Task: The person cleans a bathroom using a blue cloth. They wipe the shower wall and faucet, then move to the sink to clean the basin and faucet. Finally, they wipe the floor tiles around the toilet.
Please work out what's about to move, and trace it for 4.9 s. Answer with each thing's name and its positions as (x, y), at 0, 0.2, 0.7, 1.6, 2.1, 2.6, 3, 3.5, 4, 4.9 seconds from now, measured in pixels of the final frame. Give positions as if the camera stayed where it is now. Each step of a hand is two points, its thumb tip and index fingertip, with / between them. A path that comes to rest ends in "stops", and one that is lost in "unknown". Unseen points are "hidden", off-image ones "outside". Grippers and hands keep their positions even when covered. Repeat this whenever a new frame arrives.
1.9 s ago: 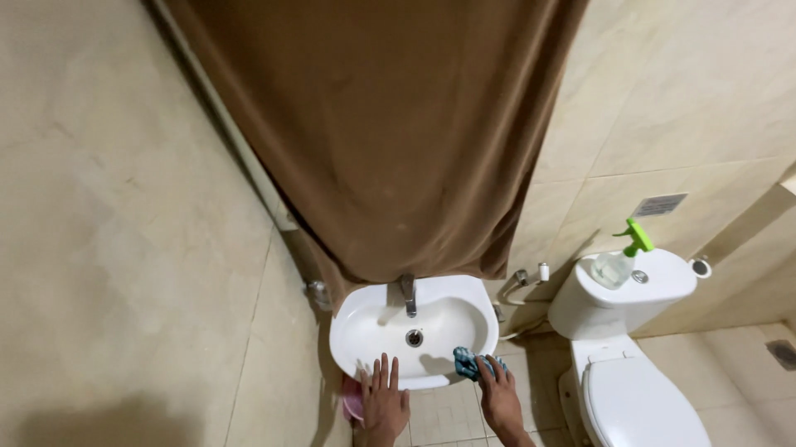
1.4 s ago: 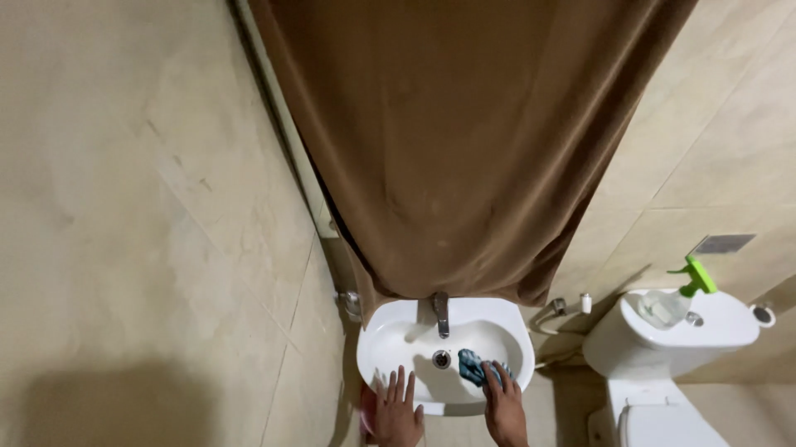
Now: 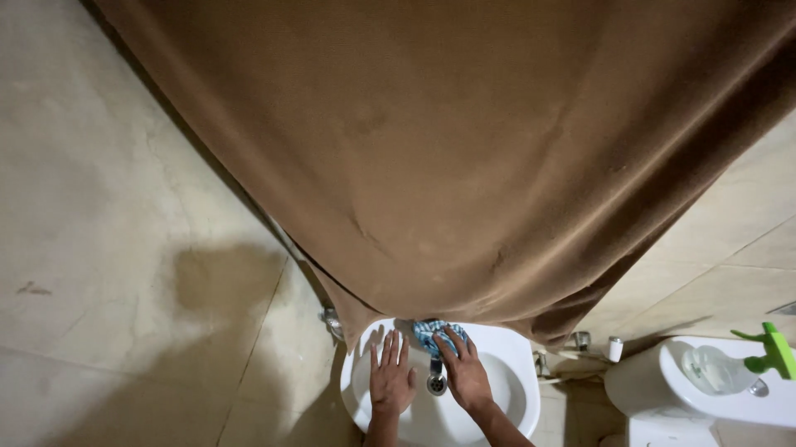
blue patterned cloth: (435, 334) (438, 332) (435, 339) (440, 335) (438, 337) (436, 317) (435, 333) (437, 315) (440, 320) (443, 336)
left hand: (413, 371)/(403, 336) (414, 371)/(404, 337) (415, 371)/(408, 339) (417, 374)/(410, 341) (419, 376)/(411, 344) (414, 380)/(406, 346) (417, 378)/(406, 343) (418, 378)/(410, 343) (418, 378)/(410, 343) (405, 385)/(394, 351)
right hand: (449, 361)/(436, 333) (442, 357)/(436, 333) (443, 368)/(431, 338) (438, 361)/(432, 330) (437, 369)/(431, 337) (436, 342)/(434, 315) (434, 360)/(425, 331) (439, 347)/(434, 316) (437, 339)/(432, 315) (434, 358)/(432, 337)

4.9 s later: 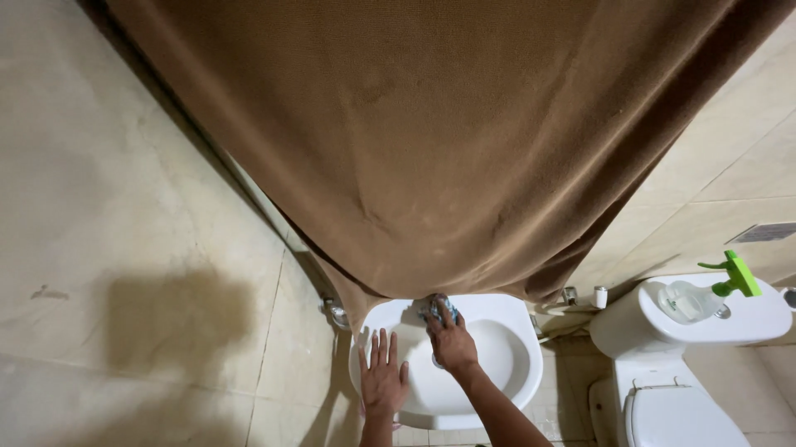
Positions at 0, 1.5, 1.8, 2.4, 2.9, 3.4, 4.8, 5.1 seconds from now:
blue patterned cloth: (437, 312) (441, 308) (448, 318) (559, 337) (632, 378) outside outside outside
left hand: (406, 363)/(392, 333) (402, 371)/(387, 340) (420, 360)/(408, 329) (504, 361)/(502, 324) (571, 387)/(571, 348) (710, 431)/(712, 391) outside outside
right hand: (431, 333)/(427, 314) (428, 319)/(425, 293) (453, 330)/(447, 300) (559, 351)/(566, 321) (633, 396)/(649, 366) outside outside outside

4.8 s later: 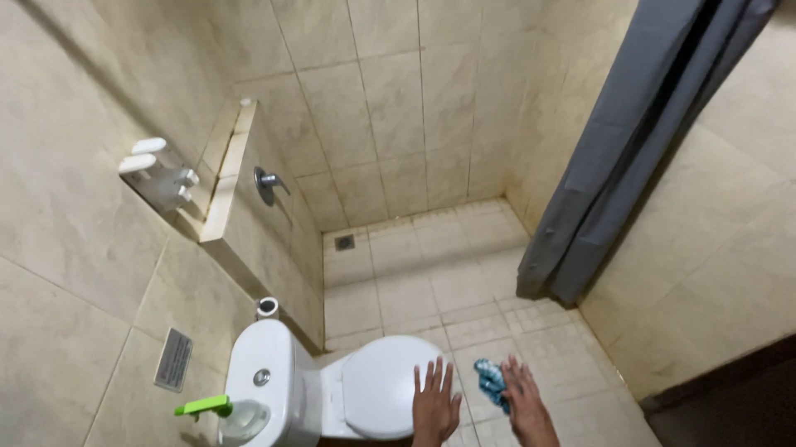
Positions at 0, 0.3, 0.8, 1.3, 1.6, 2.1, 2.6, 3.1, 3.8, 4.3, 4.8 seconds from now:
blue patterned cloth: (494, 382) (520, 362) (569, 315) (574, 262) (554, 228) (497, 203) (465, 183) (423, 199) (367, 244) (350, 250) (343, 255)
left hand: (460, 396)/(447, 363) (487, 373)/(474, 343) (529, 325)/(511, 300) (529, 275)/(512, 251) (501, 249)/(485, 226) (446, 235)/(430, 217) (423, 224)/(401, 211) (395, 257)/(365, 253) (363, 331)/(327, 338) stops
right hand: (504, 393)/(502, 364) (531, 370)/(529, 343) (581, 320)/(573, 296) (585, 266)/(578, 246) (563, 232)/(559, 211) (506, 205)/(500, 187) (472, 184)/(463, 170) (427, 198)/(416, 186) (373, 239)/(358, 228) (354, 244)/(336, 237) (347, 248)/(327, 243)

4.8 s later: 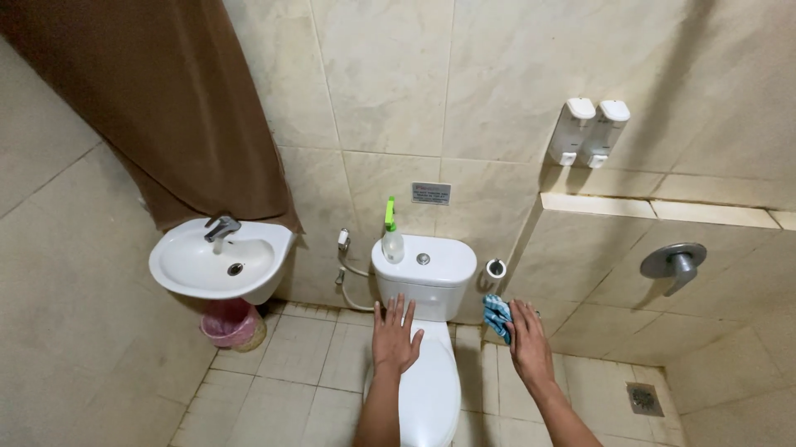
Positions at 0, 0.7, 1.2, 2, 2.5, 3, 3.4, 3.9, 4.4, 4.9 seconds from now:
blue patterned cloth: (499, 318) (483, 313) (471, 314) (466, 316) (469, 324) (469, 315) (467, 321) (465, 321) (463, 324) (457, 331)
left hand: (421, 328)/(410, 298) (411, 316)/(403, 286) (402, 317)/(395, 287) (397, 321)/(390, 292) (404, 323)/(397, 291) (408, 311)/(403, 279) (405, 319)/(397, 288) (405, 322)/(399, 291) (403, 326)/(396, 298) (401, 335)/(395, 307)
right hand: (508, 323)/(513, 300) (489, 316)/(496, 295) (477, 318)/(484, 297) (471, 321)/(478, 300) (473, 328)/(481, 307) (475, 320)/(482, 299) (473, 324)/(480, 303) (471, 326)/(477, 305) (468, 329)/(474, 308) (462, 335)/(468, 316)

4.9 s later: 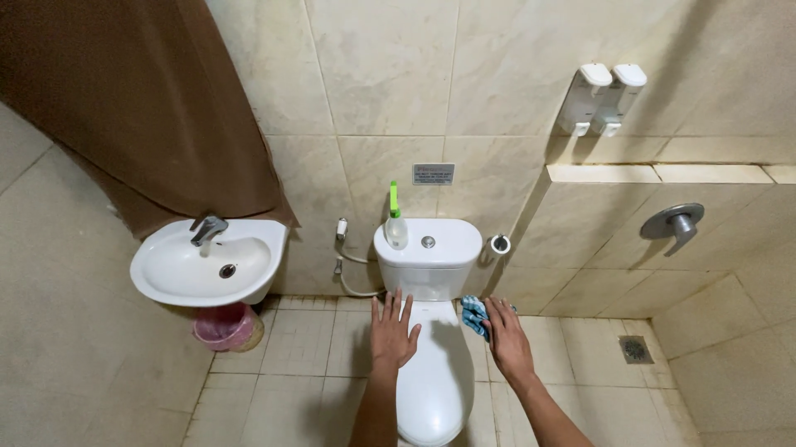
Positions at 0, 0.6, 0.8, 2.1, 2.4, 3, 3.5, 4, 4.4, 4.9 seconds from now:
blue patterned cloth: (478, 315) (466, 343) (468, 358) (565, 430) outside outside outside outside outside outside
left hand: (418, 324)/(408, 295) (417, 358)/(407, 326) (422, 376)/(413, 346) outside/(505, 414) outside/(514, 431) outside outside/(502, 430) outside/(499, 444) outside outside
right hand: (485, 320)/(488, 299) (473, 349)/(475, 329) (475, 364)/(477, 344) (571, 437)/(570, 415) outside/(577, 439) outside outside outside outside outside

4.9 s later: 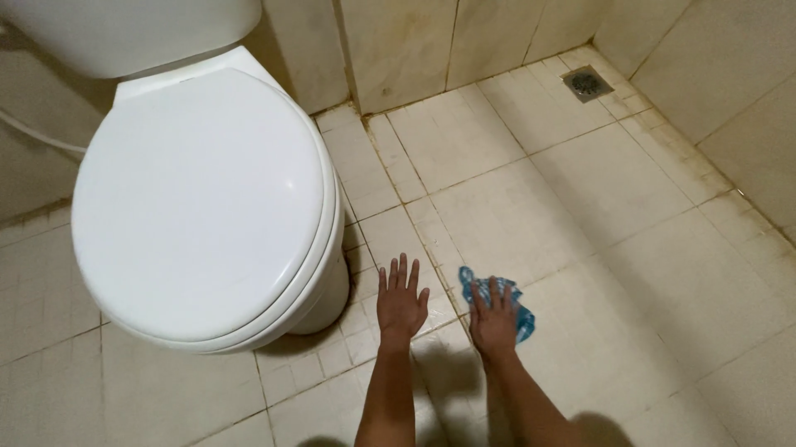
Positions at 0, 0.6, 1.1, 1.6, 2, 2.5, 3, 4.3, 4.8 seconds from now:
blue patterned cloth: (496, 300) (537, 302) (473, 300) (547, 305) (491, 291) (528, 297) (483, 294) (487, 294) (557, 316)
right hand: (471, 306)/(474, 284) (511, 300)/(514, 281) (455, 312)/(449, 289) (518, 302)/(526, 285) (471, 300)/(469, 278) (501, 298)/(505, 277) (464, 304)/(463, 280) (467, 305)/(463, 283) (532, 307)/(545, 290)

